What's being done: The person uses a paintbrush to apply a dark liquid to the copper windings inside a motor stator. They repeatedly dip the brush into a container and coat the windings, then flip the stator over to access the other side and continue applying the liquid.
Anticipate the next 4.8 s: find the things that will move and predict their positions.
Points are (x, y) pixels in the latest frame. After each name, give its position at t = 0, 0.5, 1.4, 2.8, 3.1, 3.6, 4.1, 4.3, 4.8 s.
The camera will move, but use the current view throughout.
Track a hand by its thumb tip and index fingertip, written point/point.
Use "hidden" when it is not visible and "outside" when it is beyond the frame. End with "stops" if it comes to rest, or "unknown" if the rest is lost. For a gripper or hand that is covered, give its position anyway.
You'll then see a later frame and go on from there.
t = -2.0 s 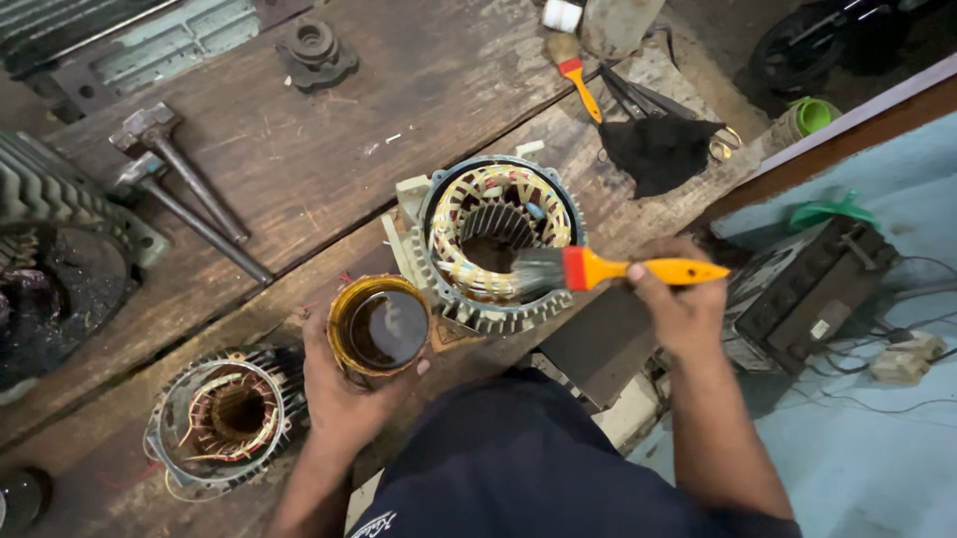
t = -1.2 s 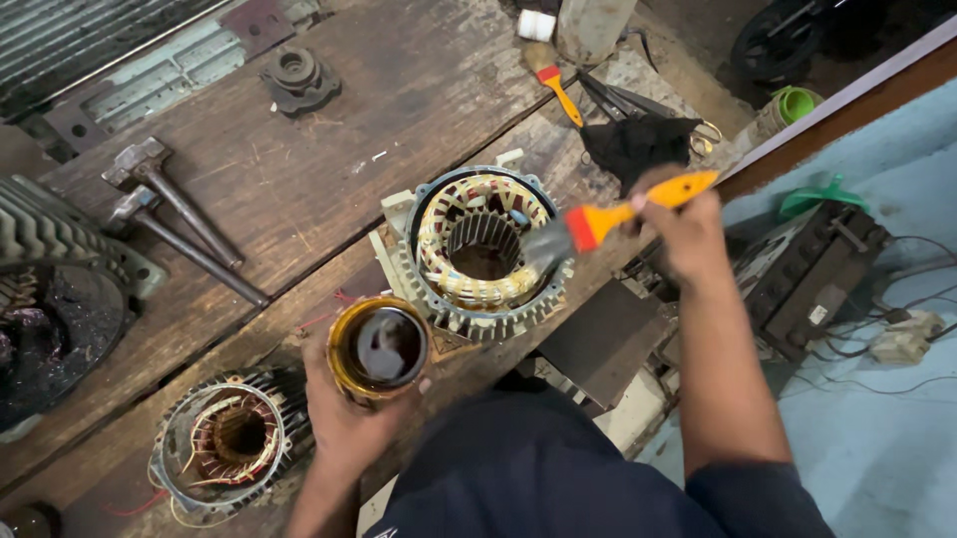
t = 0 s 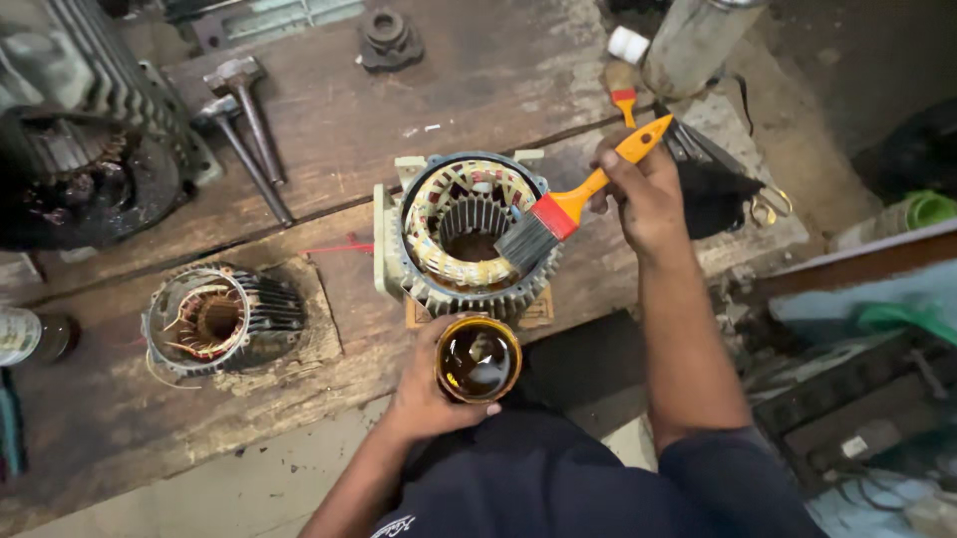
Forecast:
paintbrush with orange handle and red band: (577, 199) (555, 198) (584, 189) (611, 150) (600, 196) (565, 152) (573, 125) (563, 141) (594, 165)
yellow-rimmed varnish jar: (478, 359) (484, 345) (509, 347) (503, 336) (499, 336) (489, 333) (457, 316) (420, 283) (366, 212)
left hand: (492, 410)/(458, 318) (500, 390)/(459, 307) (513, 384)/(482, 307) (519, 373)/(469, 298) (516, 376)/(468, 299) (509, 373)/(455, 296) (485, 355)/(419, 278) (456, 320)/(379, 250) (401, 251)/(321, 172)
right hand: (602, 163)/(598, 158) (590, 151)/(589, 148) (606, 153)/(605, 150) (648, 130)/(650, 120) (620, 196)/(623, 185) (589, 139)/(591, 135) (599, 103)/(600, 95) (583, 120)/(584, 119) (619, 133)/(635, 126)

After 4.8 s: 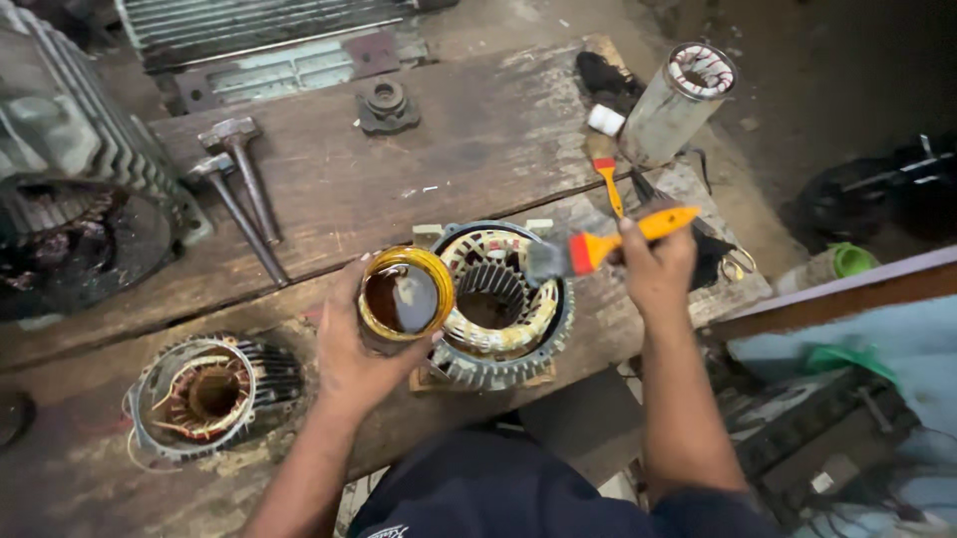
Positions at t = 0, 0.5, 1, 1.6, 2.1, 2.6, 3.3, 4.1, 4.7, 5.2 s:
paintbrush with orange handle and red band: (604, 247) (608, 263) (599, 261) (566, 268) (585, 295) (491, 316) (504, 310) (528, 283) (518, 281) (481, 307)
yellow-rimmed varnish jar: (405, 297) (398, 296) (395, 276) (403, 287) (399, 294) (398, 299) (387, 305) (387, 309) stops
left hand: (435, 334)/(365, 261) (424, 338)/(359, 253) (419, 317)/(360, 237) (425, 332)/(368, 246) (420, 336)/(363, 253) (419, 342)/(359, 257) (412, 345)/(349, 264) (409, 352)/(349, 267) (410, 352)/(352, 267) (415, 357)/(356, 270)
right hand: (626, 220)/(641, 214) (628, 244)/(645, 240) (621, 255)/(633, 250) (582, 269)/(597, 263) (608, 289)/(620, 288) (500, 329)/(504, 313) (511, 324)/(521, 309) (542, 290)/(551, 281) (520, 291)/(533, 281) (472, 331)/(486, 311)

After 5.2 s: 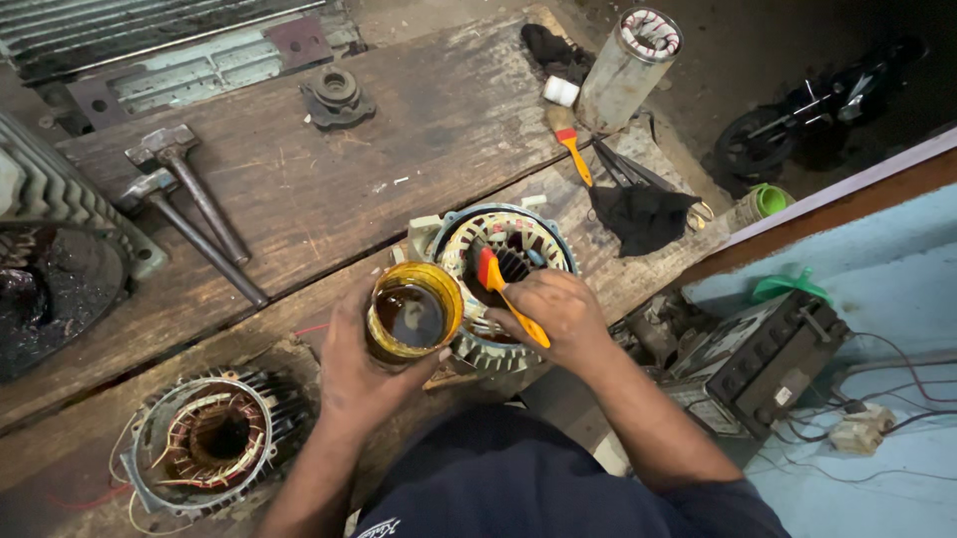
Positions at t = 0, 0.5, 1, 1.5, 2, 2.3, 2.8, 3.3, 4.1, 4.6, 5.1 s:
paintbrush with orange handle and red band: (502, 290) (509, 279) (592, 240) (577, 236) (522, 240) (525, 276) (535, 272) (535, 277) (519, 278) (622, 260) (521, 254)
yellow-rimmed varnish jar: (414, 312) (413, 323) (426, 328) (448, 330) (440, 349) (436, 352) (435, 337) (410, 351) (409, 348) (413, 351) (422, 357)
left hand: (444, 352)/(371, 273) (444, 361)/(370, 283) (460, 363)/(379, 293) (486, 356)/(401, 305) (477, 368)/(386, 336) (476, 371)/(379, 338) (477, 367)/(384, 310) (445, 392)/(362, 313) (438, 395)/(371, 305) (442, 401)/(377, 308) (443, 405)/(387, 314)
right hand: (496, 316)/(509, 293) (500, 302)/(513, 286) (610, 241)/(612, 234) (587, 241)/(591, 223) (524, 257)/(521, 237) (556, 299)/(524, 291) (566, 306)/(531, 287) (548, 314)/(525, 276) (522, 295)/(523, 278) (632, 252)/(636, 250) (524, 270)/(526, 253)

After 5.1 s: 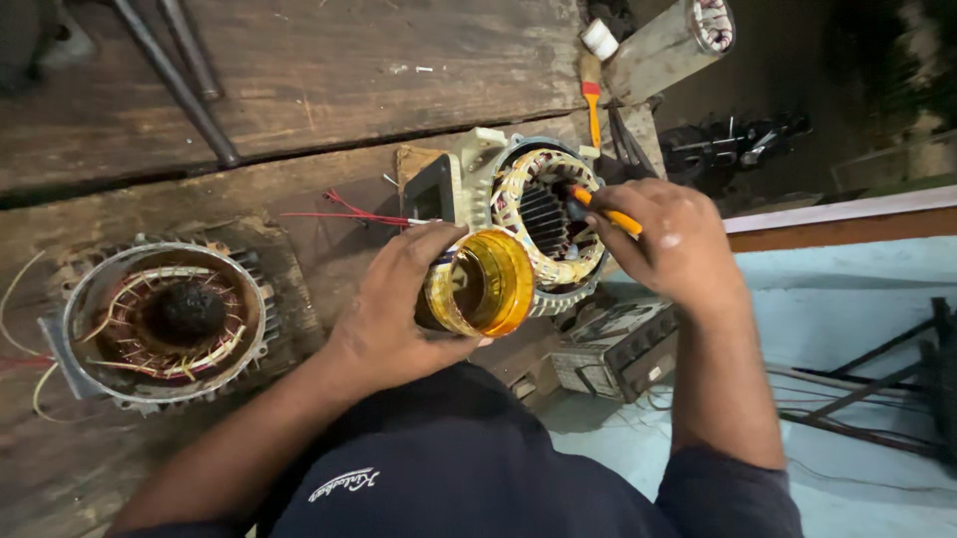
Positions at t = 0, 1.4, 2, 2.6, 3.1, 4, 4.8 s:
paintbrush with orange handle and red band: (597, 206) (599, 208) (617, 203) (589, 204) (605, 204) (570, 227) (571, 162)
yellow-rimmed varnish jar: (477, 284) (485, 287) (509, 262) (539, 233) (507, 244) (497, 276) (500, 270)
left hand: (479, 338)/(457, 228) (488, 341)/(467, 231) (507, 314)/(487, 203) (553, 267)/(515, 178) (533, 283)/(480, 206) (526, 306)/(467, 244) (522, 298)/(479, 245)
right hand: (593, 223)/(603, 207) (600, 224)/(607, 202) (615, 204)/(619, 195) (589, 200)/(584, 191) (601, 204)/(588, 197) (575, 233)/(562, 225) (573, 179)/(564, 158)

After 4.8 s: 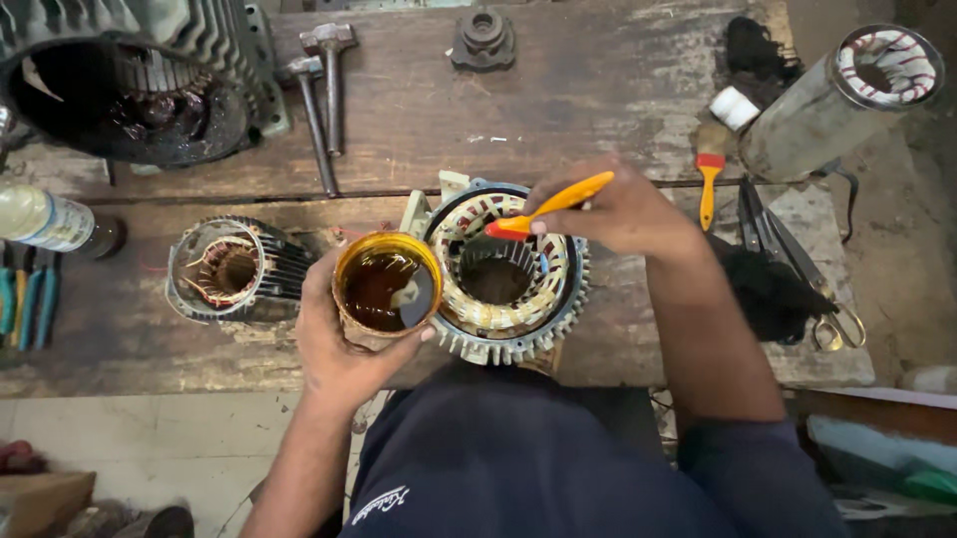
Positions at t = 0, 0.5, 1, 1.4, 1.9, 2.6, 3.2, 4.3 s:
paintbrush with orange handle and red band: (538, 214) (558, 235) (526, 236) (534, 236) (582, 260) (586, 275) (622, 335) (688, 396)
yellow-rimmed varnish jar: (387, 285) (354, 305) (360, 297) (364, 293) (368, 282) (363, 292) (352, 291) (361, 307)
left hand: (430, 329)/(348, 251) (398, 343)/(308, 270) (401, 340)/(319, 261) (401, 339)/(324, 256) (392, 329)/(345, 236) (367, 347)/(354, 235) (357, 344)/(344, 235) (361, 356)/(357, 251)
right hand: (539, 231)/(533, 209) (552, 256)/(543, 233) (530, 257)/(536, 231) (540, 253)/(545, 238) (578, 254)/(583, 251) (580, 283)/(592, 280) (625, 336)/(640, 332) (714, 398)/(720, 402)

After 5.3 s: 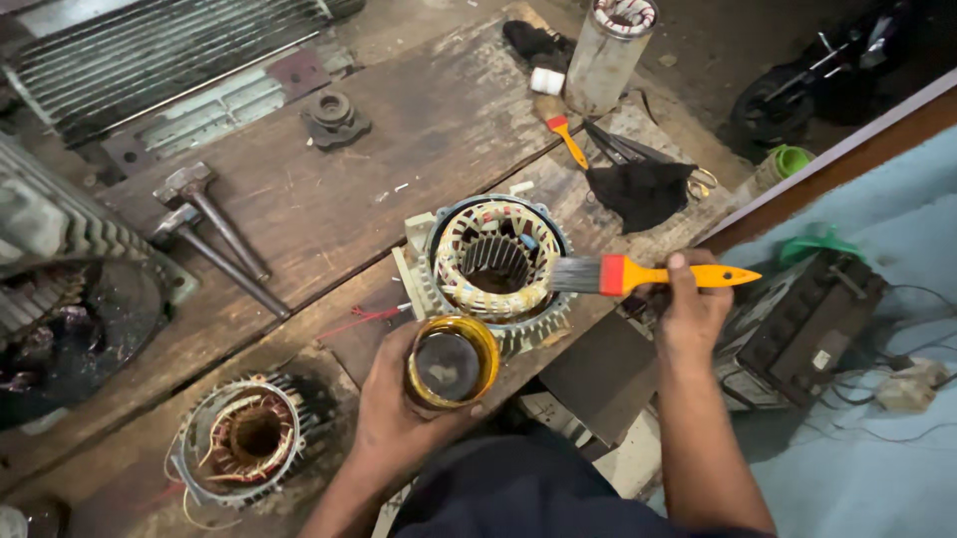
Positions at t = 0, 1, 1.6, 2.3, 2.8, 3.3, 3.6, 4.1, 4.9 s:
paintbrush with orange handle and red band: (641, 275) (595, 241) (554, 257) (577, 249) (568, 276) (576, 275) (591, 274) (577, 295) (541, 283)
yellow-rimmed varnish jar: (450, 365) (538, 371) (538, 368) (533, 370) (501, 365) (459, 345) (463, 345) (461, 358) (462, 365)
left hand: (473, 410)/(425, 326) (564, 404)/(505, 340) (563, 400)/(502, 337) (564, 401)/(496, 337) (538, 401)/(463, 335) (492, 384)/(426, 305) (482, 391)/(436, 299) (476, 405)/(437, 310) (474, 412)/(440, 315)
right hand: (676, 260)/(673, 264) (602, 237)/(604, 228) (571, 245)/(570, 238) (595, 239)/(589, 231) (581, 265)/(576, 265) (585, 258)/(582, 262) (610, 272)/(612, 268) (592, 286)/(595, 282) (554, 276)/(557, 273)

